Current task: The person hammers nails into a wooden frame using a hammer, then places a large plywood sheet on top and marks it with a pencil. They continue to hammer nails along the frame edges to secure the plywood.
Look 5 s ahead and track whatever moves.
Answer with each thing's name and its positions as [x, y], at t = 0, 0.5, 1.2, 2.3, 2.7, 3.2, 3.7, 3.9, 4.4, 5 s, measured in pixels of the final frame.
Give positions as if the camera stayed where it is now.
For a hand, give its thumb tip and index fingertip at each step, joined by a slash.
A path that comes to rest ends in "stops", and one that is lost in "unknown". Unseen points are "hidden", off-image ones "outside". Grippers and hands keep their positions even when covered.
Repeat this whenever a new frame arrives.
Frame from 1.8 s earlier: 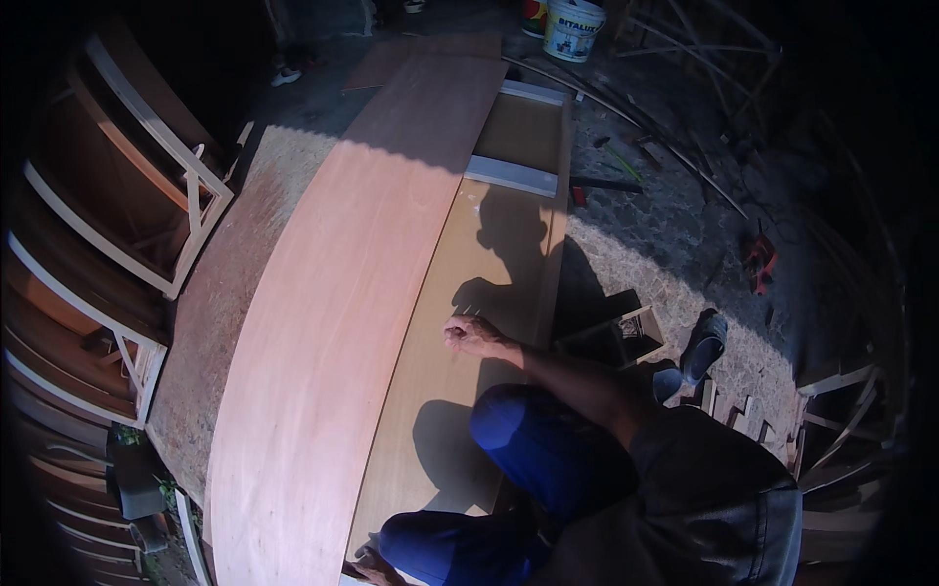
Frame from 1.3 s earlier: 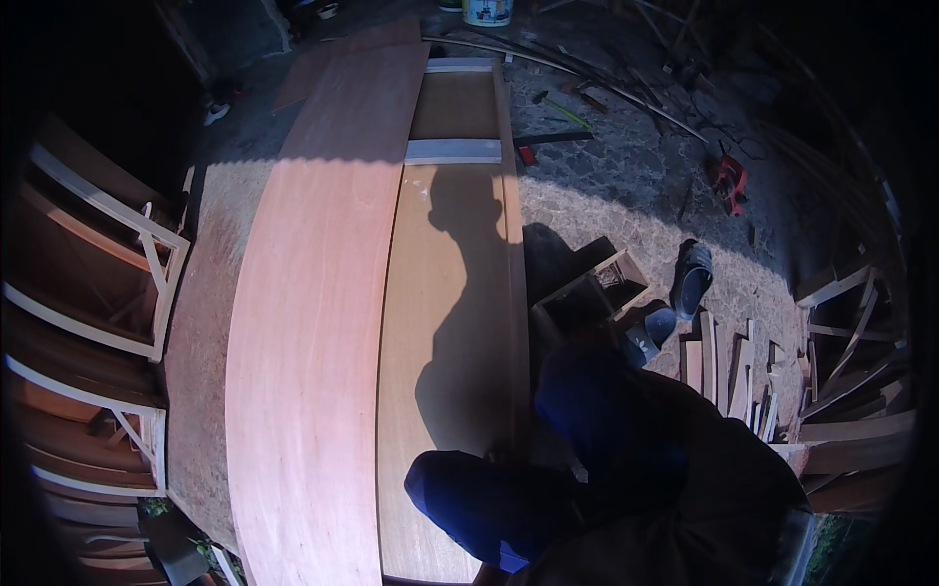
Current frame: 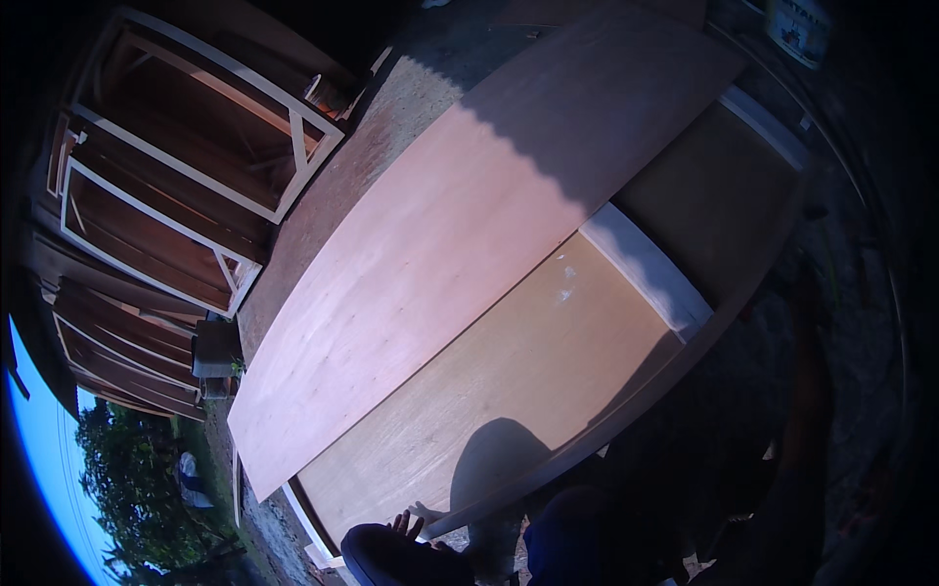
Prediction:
large pinkish plywood sheet: [433, 249] [433, 249] [433, 249] [469, 255] [475, 261] [476, 257] [479, 261] [468, 281] [423, 337] [440, 317]
green pencil: hidden hidden hidden [610, 227] [616, 226] [629, 219] [647, 220] hidden hidden hidden
left hand: [427, 542]/[422, 520] [405, 522]/[388, 502] [358, 366]/[346, 350] [459, 150]/[421, 143] [467, 150]/[432, 153] [464, 149]/[440, 155] [466, 147]/[445, 153] [437, 172]/[408, 165] [346, 274]/[339, 282] [348, 267]/[347, 276]
right hand: [795, 270]/[798, 248] [810, 261]/[815, 244] [617, 216]/[614, 200] [617, 230]/[609, 207] [621, 227]/[613, 207] [625, 219]/[634, 189] [645, 218]/[657, 192] [647, 218]/[657, 194] [667, 208]/[673, 192] [697, 197]/[704, 178]

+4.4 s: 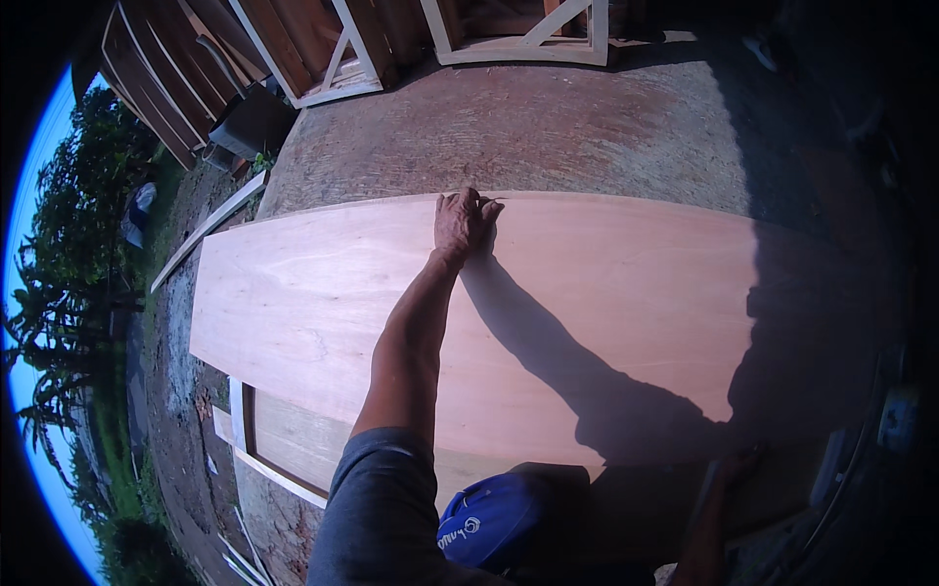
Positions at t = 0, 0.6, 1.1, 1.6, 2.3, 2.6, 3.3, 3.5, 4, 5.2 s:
large pinkish plywood sheet: [506, 325] [537, 324] [561, 324] [560, 320] [468, 324] [473, 309] [484, 311] [535, 309] [536, 312] [561, 316]
left hand: [498, 206]/[479, 201] [510, 203]/[495, 205] [502, 204]/[486, 203] [495, 201]/[481, 203] [466, 202]/[459, 193] [337, 219]/[336, 215] [333, 211]/[329, 215] [326, 217]/[321, 221] [324, 216]/[319, 218] [387, 224]/[383, 202]
right hand: [750, 440]/[762, 435] [766, 452]/[781, 449] [705, 236]/[710, 219] [703, 230]/[704, 216] [718, 235]/[716, 219] [723, 235]/[721, 219] [716, 234]/[716, 222] [706, 224]/[704, 212] [707, 232]/[704, 216] [700, 233]/[700, 216]

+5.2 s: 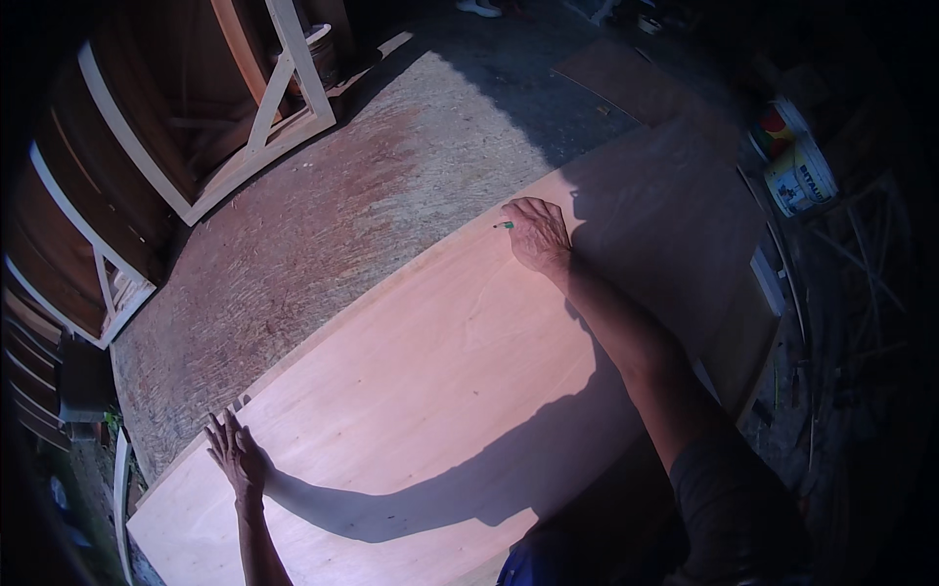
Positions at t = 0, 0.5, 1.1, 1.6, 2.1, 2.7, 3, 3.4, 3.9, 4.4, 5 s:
large pinkish plywood sheet: [455, 403] [536, 362] [632, 343] [624, 351] [611, 354] [346, 503] [297, 553] [251, 574] outside stops
green pencil: [506, 224] [498, 229] [682, 383] [680, 379] [667, 367] [506, 249] [533, 226] [549, 218] [224, 421] [191, 440] outside
left hand: [249, 428]/[231, 410] [508, 314]/[479, 257] [499, 315]/[475, 255] [494, 312]/[471, 252] [501, 311]/[479, 252] [456, 302]/[411, 273] [234, 421]/[215, 420] [212, 448]/[204, 447] [212, 437]/[205, 434] [196, 441]/[207, 434] outside
right hand: [519, 228]/[509, 213] [513, 233]/[505, 215] [676, 392]/[675, 381] [677, 389]/[680, 384] [661, 399]/[661, 382] [518, 286]/[515, 254] [536, 264]/[533, 236] [542, 268]/[536, 238] [251, 446]/[231, 410] [264, 443]/[237, 424] unknown

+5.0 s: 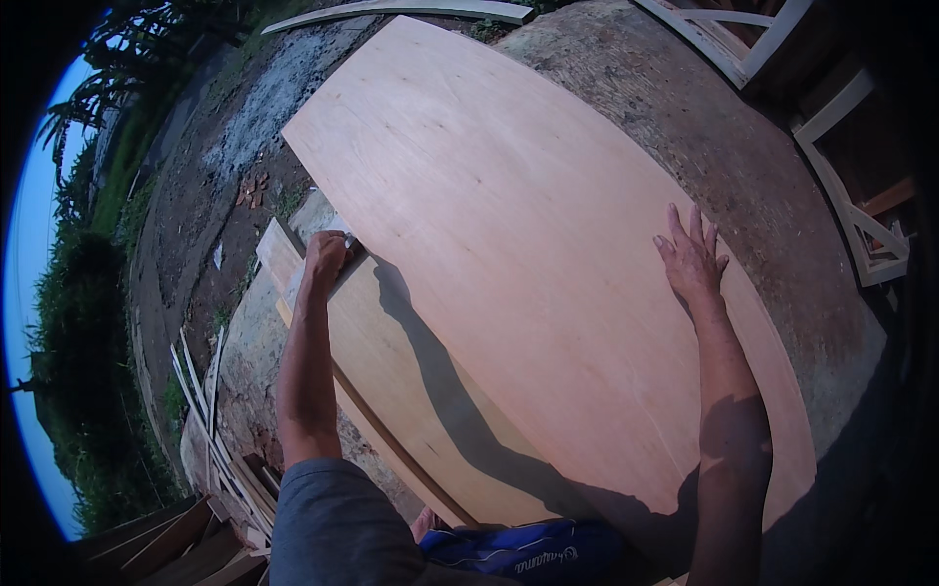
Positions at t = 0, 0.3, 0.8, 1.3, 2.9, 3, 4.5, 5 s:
large pinkish plywood sheet: [565, 300] [565, 300] [565, 300] [565, 300] [698, 585] [702, 580] outside outside
green pencil: [349, 243] [356, 236] [463, 238] [624, 215] [580, 394] [580, 389] [659, 317] [661, 377]
left hand: [339, 242]/[350, 244] [348, 238]/[357, 242] [459, 260]/[458, 238] [603, 229]/[606, 207] [600, 403]/[597, 412] [598, 401]/[593, 409] [696, 327]/[698, 321] [678, 398]/[668, 385]

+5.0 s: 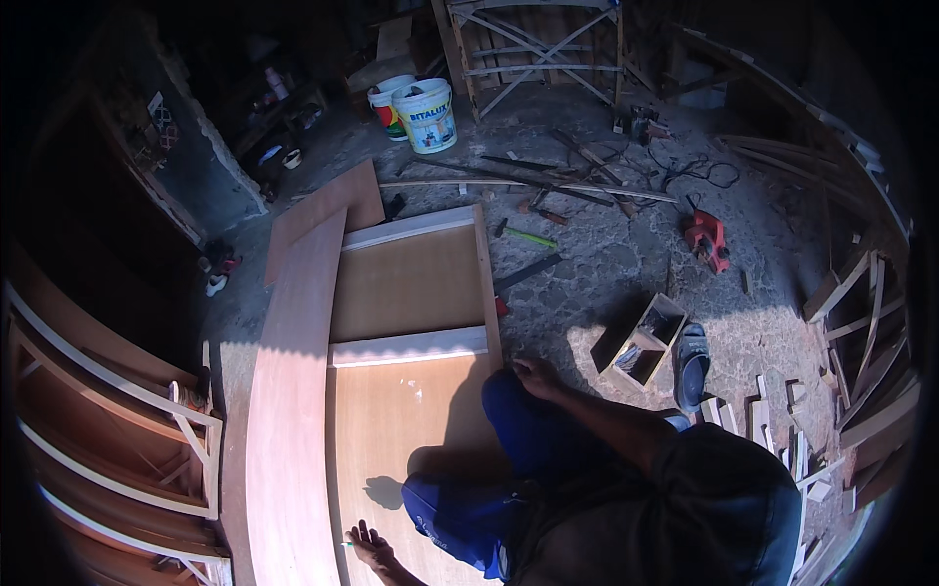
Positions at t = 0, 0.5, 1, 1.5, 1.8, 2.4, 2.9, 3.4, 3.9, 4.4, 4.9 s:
green pencil: [348, 544] [438, 503] hidden hidden hidden hidden hidden hidden hidden hidden hidden
long wooden batten: hidden hidden [903, 325] [903, 325] [903, 325] [903, 325] [903, 325] [910, 317] [904, 326] [912, 308] [912, 308]
left hand: [342, 531]/[353, 526] [450, 500]/[447, 494] [559, 508]/[550, 509] [501, 478]/[497, 489] [513, 466]/[509, 478] [742, 264]/[738, 275] [770, 169]/[764, 176] [772, 187]/[767, 193] [788, 189]/[784, 197] [797, 201]/[788, 207] [807, 186]/[801, 194]
right hand: [514, 369]/[512, 362] [534, 429]/[544, 425] [583, 490]/[585, 486] [721, 572]/[712, 578] [759, 563]/[751, 568] [867, 406]/[859, 410] unknown

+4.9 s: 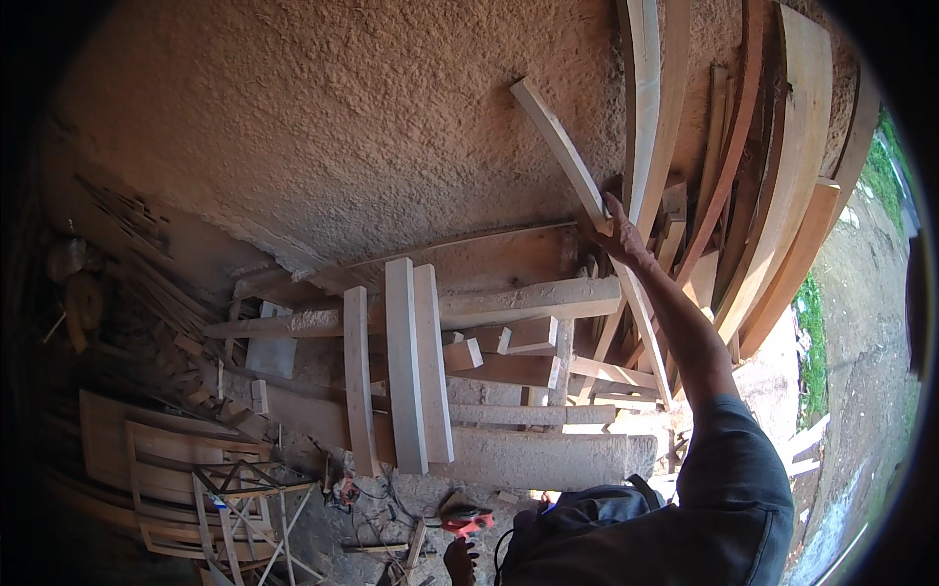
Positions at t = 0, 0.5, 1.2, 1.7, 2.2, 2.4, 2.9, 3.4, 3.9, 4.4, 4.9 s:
green pencil: hidden [494, 406] [564, 389] [546, 362] [453, 394] [418, 450] hidden hidden hidden hidden hidden
long wooden batten: [616, 252] [597, 316] [593, 356] [586, 340] [536, 338] [482, 312] [418, 442] [396, 550] outside outside outside
left hand: [460, 542]/[464, 541] [508, 403]/[489, 373] [602, 377]/[598, 355] [581, 348]/[574, 327] [476, 375]/[465, 331] [433, 421]/[395, 406] [364, 538]/[333, 536] outside outside outside outside
right hand: [593, 228]/[604, 196] [599, 350]/[611, 332] [624, 399]/[630, 395] [653, 438]/[658, 425] [601, 416]/[602, 384] [582, 426]/[567, 379] [501, 530]/[459, 493] outside/[439, 575] outside outside outside

